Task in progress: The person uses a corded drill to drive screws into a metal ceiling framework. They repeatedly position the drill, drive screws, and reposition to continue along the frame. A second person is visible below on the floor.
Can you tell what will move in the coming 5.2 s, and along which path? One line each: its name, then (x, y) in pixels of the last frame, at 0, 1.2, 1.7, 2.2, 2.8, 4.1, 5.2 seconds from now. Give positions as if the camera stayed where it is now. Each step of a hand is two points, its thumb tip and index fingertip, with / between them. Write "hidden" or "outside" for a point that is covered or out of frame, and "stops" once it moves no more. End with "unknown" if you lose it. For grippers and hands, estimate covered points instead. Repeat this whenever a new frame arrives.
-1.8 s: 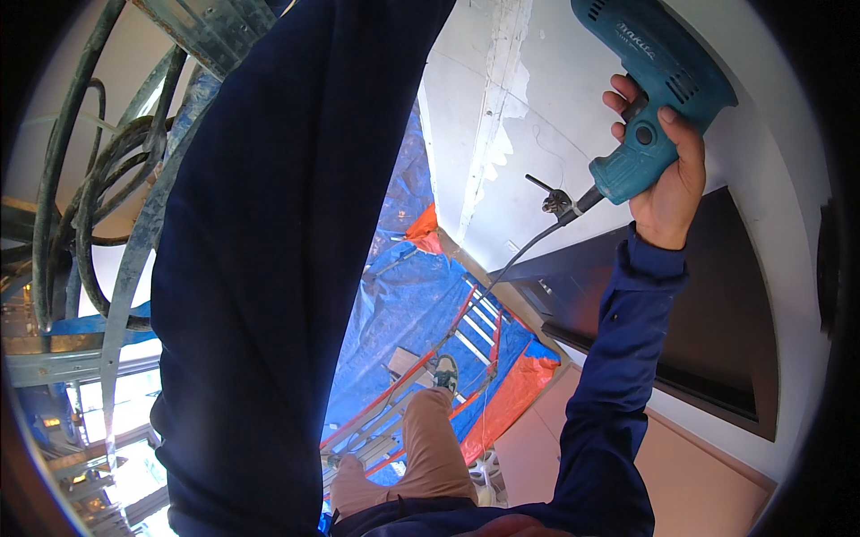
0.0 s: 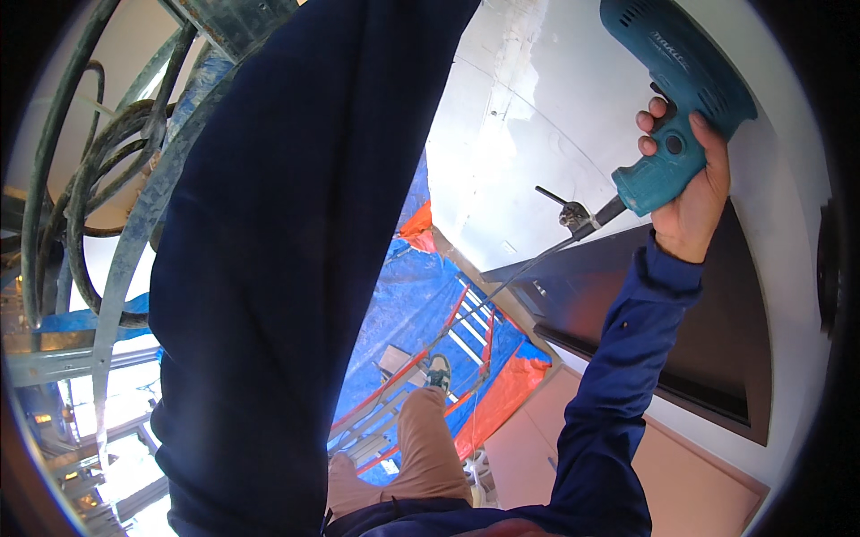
teal corded Makita drill: (683, 86) (685, 101) (680, 104) (669, 114) (588, 290) (517, 286) (512, 296)
right hand: (700, 121)/(671, 94) (696, 132)/(670, 103) (690, 133)/(666, 106) (674, 147)/(657, 119) (583, 347)/(589, 311) (496, 408)/(508, 327) (488, 420)/(506, 333)

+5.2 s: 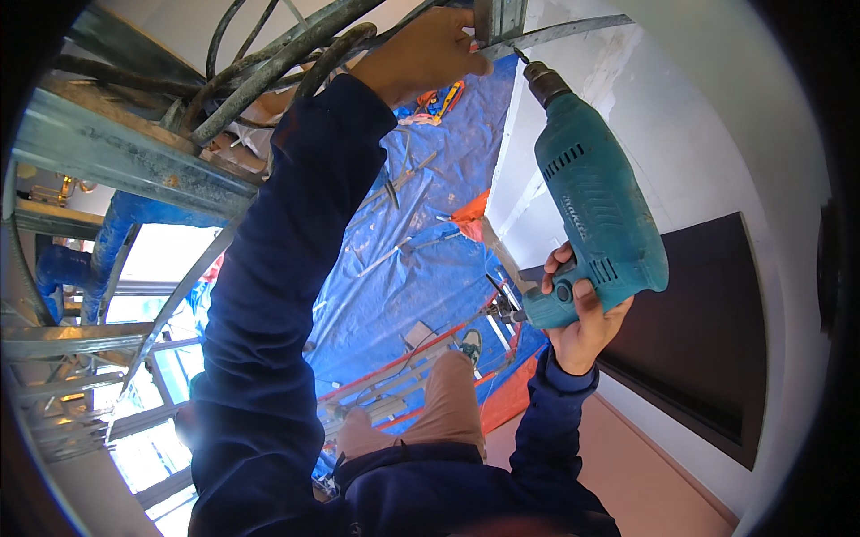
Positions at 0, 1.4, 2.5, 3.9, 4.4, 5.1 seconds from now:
left hand: (477, 66)/(495, 57) (484, 71)/(480, 70) (488, 16)/(478, 26) (489, 13)/(469, 27) (492, 14)/(478, 28) (489, 16)/(481, 27)
right hand: (578, 284)/(589, 235) (578, 283)/(591, 237) (579, 284)/(585, 237) (577, 284)/(585, 235) (584, 277)/(589, 232) (599, 277)/(597, 233)

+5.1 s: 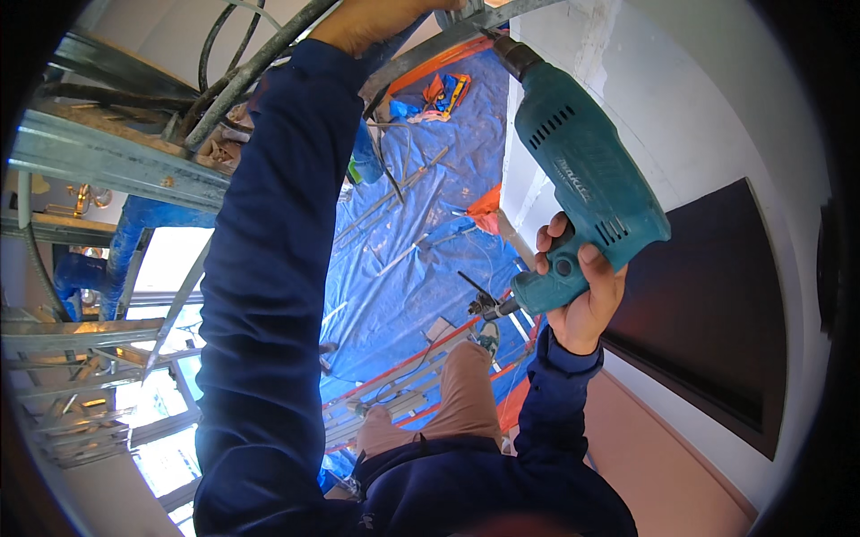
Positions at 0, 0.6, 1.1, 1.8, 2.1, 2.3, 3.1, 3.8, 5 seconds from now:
teal corded Makita drill: (589, 172) (584, 181) (587, 179) (605, 207) (608, 221) (622, 249) (549, 332) (331, 396) (284, 427)
left hand: (453, 1)/(447, 13) (446, 90)/(457, 101) (434, 34)/(468, 31) (454, 29)/(487, 24) (468, 46)/(495, 45) (500, 75)/(516, 77) (321, 305)/(333, 279) (228, 401)/(227, 402) (236, 398)/(238, 398)
right hand: (587, 247)/(584, 202) (590, 248)/(575, 205) (596, 252)/(578, 205) (610, 277)/(598, 229) (610, 294)/(604, 249) (615, 319)/(602, 278) (549, 382)/(551, 349) (343, 428)/(349, 397) (284, 448)/(286, 430)

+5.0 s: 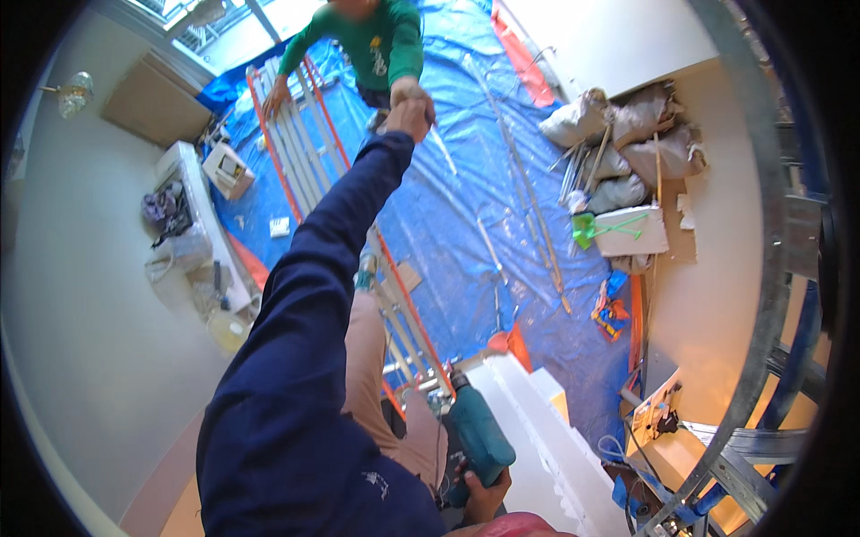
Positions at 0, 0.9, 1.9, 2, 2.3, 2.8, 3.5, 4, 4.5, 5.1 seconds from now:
teal corded Makita drill: (477, 434) (490, 382) (566, 492) (569, 490) (538, 466) (510, 419) (499, 396) (502, 392) (511, 405) (514, 406)
left hand: (427, 115)/(423, 115) outside outside outside outside outside/(667, 5) (704, 23)/(690, 63) stops
right hand: (467, 473)/(483, 455) (466, 434)/(491, 406) outside/(533, 519) outside/(535, 519) (416, 506)/(509, 517) (378, 429)/(452, 434) (361, 396)/(419, 386) (360, 386)/(427, 394) (366, 398)/(443, 410) (363, 410)/(438, 417)

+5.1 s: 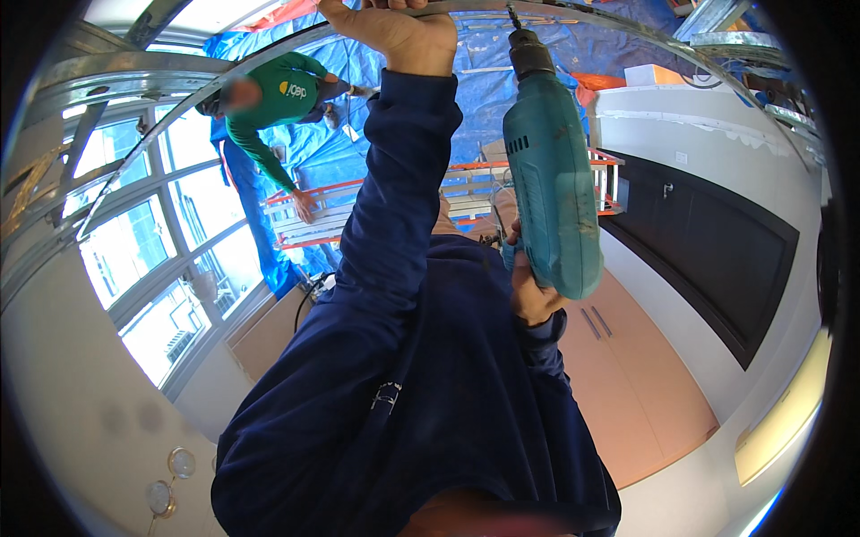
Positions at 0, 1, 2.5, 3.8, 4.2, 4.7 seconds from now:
teal corded Makita drill: (552, 177) (528, 175) (527, 165) (532, 181) stops
left hand: outside/(371, 1) (502, 18)/(537, 30) outside/(391, 1) outside/(396, 18) stops
right hand: (518, 244)/(536, 215) (509, 230)/(569, 208) (493, 223)/(545, 176) (505, 239)/(507, 219) (499, 240)/(499, 227) (505, 241)/(508, 221)

